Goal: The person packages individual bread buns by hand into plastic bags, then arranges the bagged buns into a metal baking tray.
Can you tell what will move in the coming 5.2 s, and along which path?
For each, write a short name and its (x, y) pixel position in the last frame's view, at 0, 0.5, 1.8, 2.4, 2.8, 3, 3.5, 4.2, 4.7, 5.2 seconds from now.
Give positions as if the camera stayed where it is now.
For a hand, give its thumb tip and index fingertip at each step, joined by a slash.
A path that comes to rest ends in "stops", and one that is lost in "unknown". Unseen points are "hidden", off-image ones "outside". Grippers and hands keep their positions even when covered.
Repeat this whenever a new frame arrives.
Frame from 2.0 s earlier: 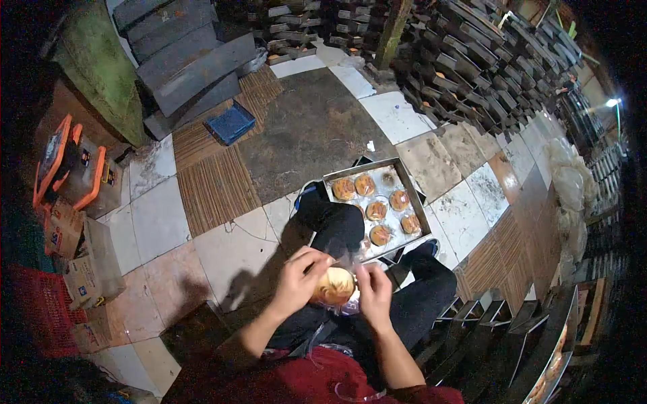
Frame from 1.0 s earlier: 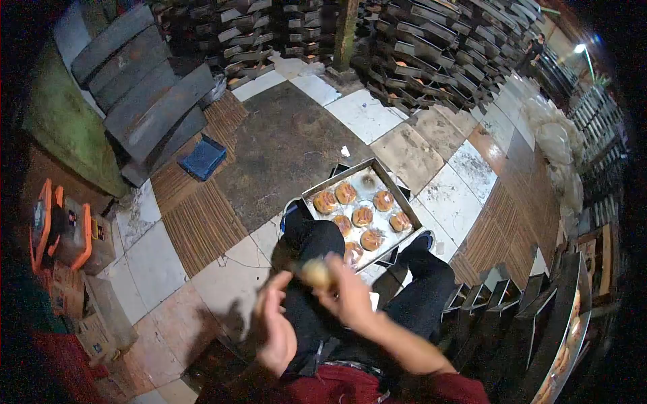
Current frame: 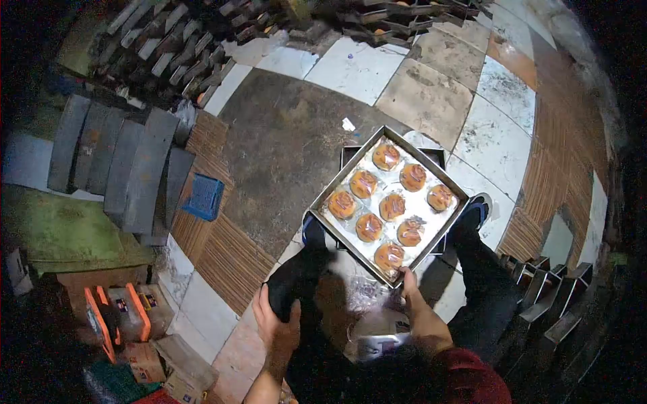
bagged bread bun: (385, 157) (436, 51) hidden hidden hidden hidden hidden hidden hidden hidden
metal baking tray: (388, 205) (453, 159) hidden hidden hidden hidden hidden hidden hidden hidden
printed plastic bag: hidden hidden hidden hidden hidden hidden hidden hidden (377, 367) (367, 378)
left hand: (297, 303)/(265, 286) (295, 317)/(264, 298) (271, 315)/(243, 301) (372, 355)/(373, 339) (367, 350)/(366, 336) (371, 346)/(370, 335) (367, 342)/(364, 333) (372, 356)/(372, 347) (348, 355)/(351, 352) (345, 382)/(346, 359)
right hand: (400, 268)/(396, 266) (469, 269)/(466, 265) unknown

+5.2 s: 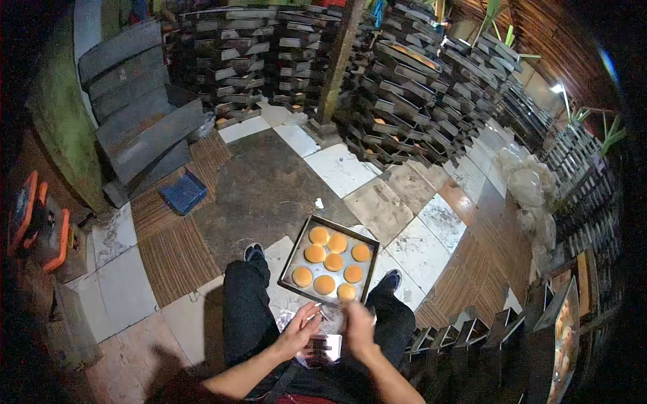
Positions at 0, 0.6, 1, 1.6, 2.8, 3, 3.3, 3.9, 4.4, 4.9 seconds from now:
printed plastic bag: (332, 318) (342, 264) (337, 211) (346, 217) (347, 217) (348, 216) stops
left hand: (317, 316)/(315, 306) (338, 254)/(344, 251) (332, 204)/(333, 206) (344, 209)/(344, 214) (338, 204)/(340, 209) (337, 205)/(339, 210) (336, 205)/(337, 208) (336, 206)/(337, 208) (336, 205)/(337, 209) (337, 199)/(337, 209)
right hand: (342, 314)/(339, 307) (358, 262)/(352, 262) (356, 207)/(350, 210) (363, 210)/(364, 216) (372, 210)/(368, 209) (373, 210)/(369, 209) stops

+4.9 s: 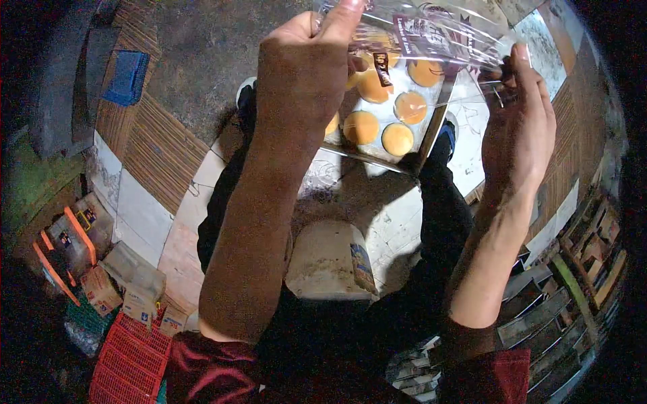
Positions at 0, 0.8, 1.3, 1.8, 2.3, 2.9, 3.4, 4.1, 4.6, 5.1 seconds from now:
printed plastic bag: (425, 48) outside outside (481, 67) (536, 118) (382, 113) (323, 85) (311, 50) (484, 159) (266, 349)
bread bun: (361, 128) (352, 132) (347, 135) (556, 125) (486, 98) (359, 102) (334, 65) (337, 42) (450, 103) (305, 264)
left hand: outside/(365, 38) outside/(287, 21) outside/(264, 13) outside/(359, 33) (366, 7)/(382, 19) (312, 51)/(392, 56) (219, 11)/outside (204, 4)/outside outside/(450, 380) (231, 353)/(224, 348)
right hand: (520, 56)/(506, 55) (375, 123)/(386, 126) (353, 122)/(350, 123) (617, 148)/(578, 101) (523, 158)/(552, 117) (371, 237)/(485, 132) (374, 268)/(388, 251) (340, 223)/(364, 212) (511, 215)/(496, 120) (282, 344)/(276, 330)

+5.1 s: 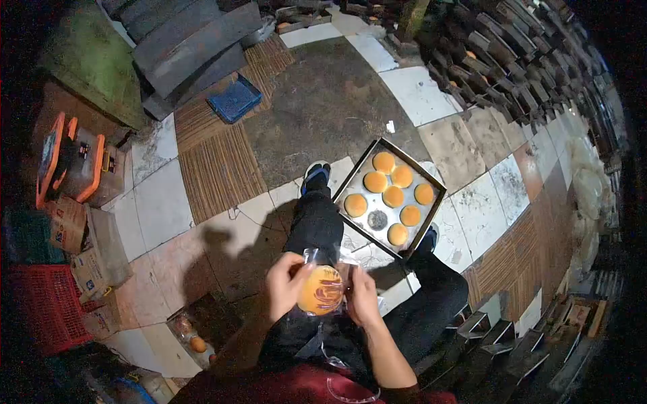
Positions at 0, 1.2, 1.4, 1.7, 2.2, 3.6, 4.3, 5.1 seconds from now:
printed plastic bag: (322, 286) (320, 273) (375, 237) (378, 226) stops
bread bun: (320, 290) (318, 269) (372, 234) (376, 223) stops
printed plastic bag: hidden hidden hidden hidden (352, 302) (381, 167) (386, 150) (418, 242)
bread bun: (355, 205) (355, 205) (355, 205) (355, 205) (355, 205) (355, 205) (360, 183) (426, 264)
left hand: (307, 264)/(300, 261) (266, 300)/(268, 301) (251, 295)/(262, 294) (306, 306)/(312, 301) (330, 309)/(337, 303) (354, 151)/(343, 157) (349, 133)/(348, 139) (441, 238)/(416, 191)
right hand: (349, 270)/(339, 268) (327, 312)/(350, 278) (410, 266)/(440, 242) (347, 319)/(347, 308) (358, 317)/(371, 308) (427, 151)/(420, 159) (377, 183)/(368, 184) (406, 300)/(442, 269)

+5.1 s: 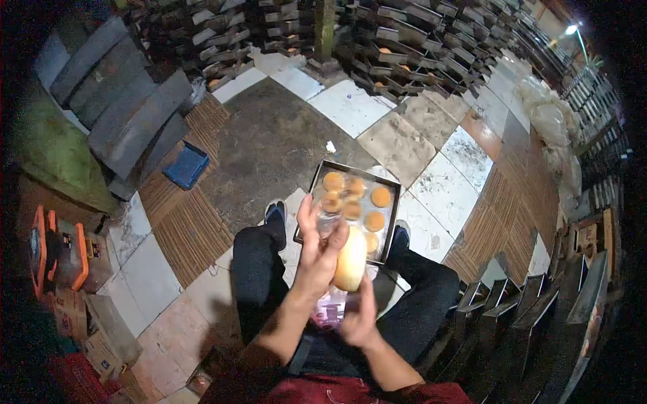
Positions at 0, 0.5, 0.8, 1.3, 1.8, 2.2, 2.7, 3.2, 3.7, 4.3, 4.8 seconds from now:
printed plastic bag: (345, 242) (328, 261) (318, 228) (313, 221) (353, 289) (314, 313) (318, 326) (308, 311) (318, 230) stops
bread bun: (350, 259) (324, 263) (311, 231) (305, 222) (347, 293) (308, 321) (314, 331) (308, 311) (318, 230) stops
left hand: (343, 231)/(319, 200) (285, 261)/(322, 249) (273, 239)/(307, 230) (246, 240)/(279, 216) outside (270, 307)/(267, 307) (272, 304)/(267, 303) (247, 328)/(263, 327) (242, 328)/(246, 318) (267, 315)/(272, 309) (261, 310)/(266, 304)
right hand: (347, 296)/(375, 258) (320, 340)/(325, 307) (306, 377)/(305, 369) (315, 357)/(322, 350) (338, 306)/(340, 277) (300, 303)/(300, 307) (312, 297)/(315, 302) (294, 336)/(295, 307) (323, 322)/(319, 313) (329, 329)/(331, 315) (327, 335)/(331, 321)

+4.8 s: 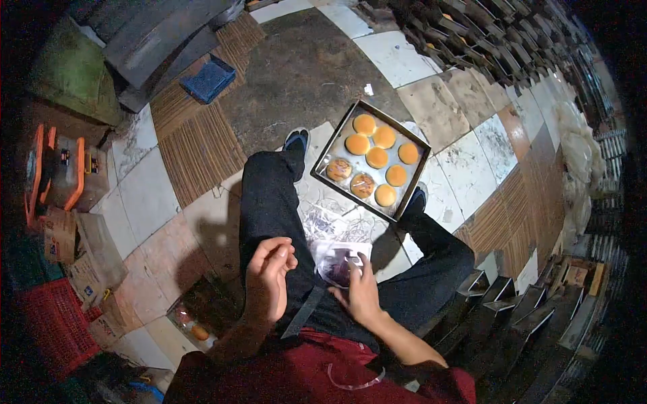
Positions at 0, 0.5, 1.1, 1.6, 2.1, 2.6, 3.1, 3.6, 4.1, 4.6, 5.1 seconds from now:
printed plastic bag: (339, 263) (343, 246) (351, 213) (342, 203) (331, 170) (350, 153) (408, 178) (389, 264) (335, 199) (318, 201) (316, 203)
bread bun: (384, 195) (384, 195) (384, 195) (384, 195) (383, 193) (396, 161) (436, 199) (396, 275) (334, 194) (314, 194) (312, 201)
left hand: (283, 247)/(290, 241) (316, 254)/(326, 242) (347, 227)/(343, 201) (322, 193)/(318, 198) (299, 160)/(305, 175) (324, 146)/(327, 166) (321, 163)/(308, 142) (310, 239)/(340, 202) (297, 166)/(338, 168) (263, 161)/(315, 153) (261, 176)/(303, 138)
right hand: (339, 286)/(347, 272) (419, 219)/(417, 216) (411, 209)/(411, 211) (371, 219)/(372, 214) (392, 188)/(397, 195) (408, 160)/(394, 155) (432, 218)/(432, 200) (359, 362)/(402, 302) (322, 377)/(324, 366) (350, 279)/(364, 275) (359, 278)/(365, 272)

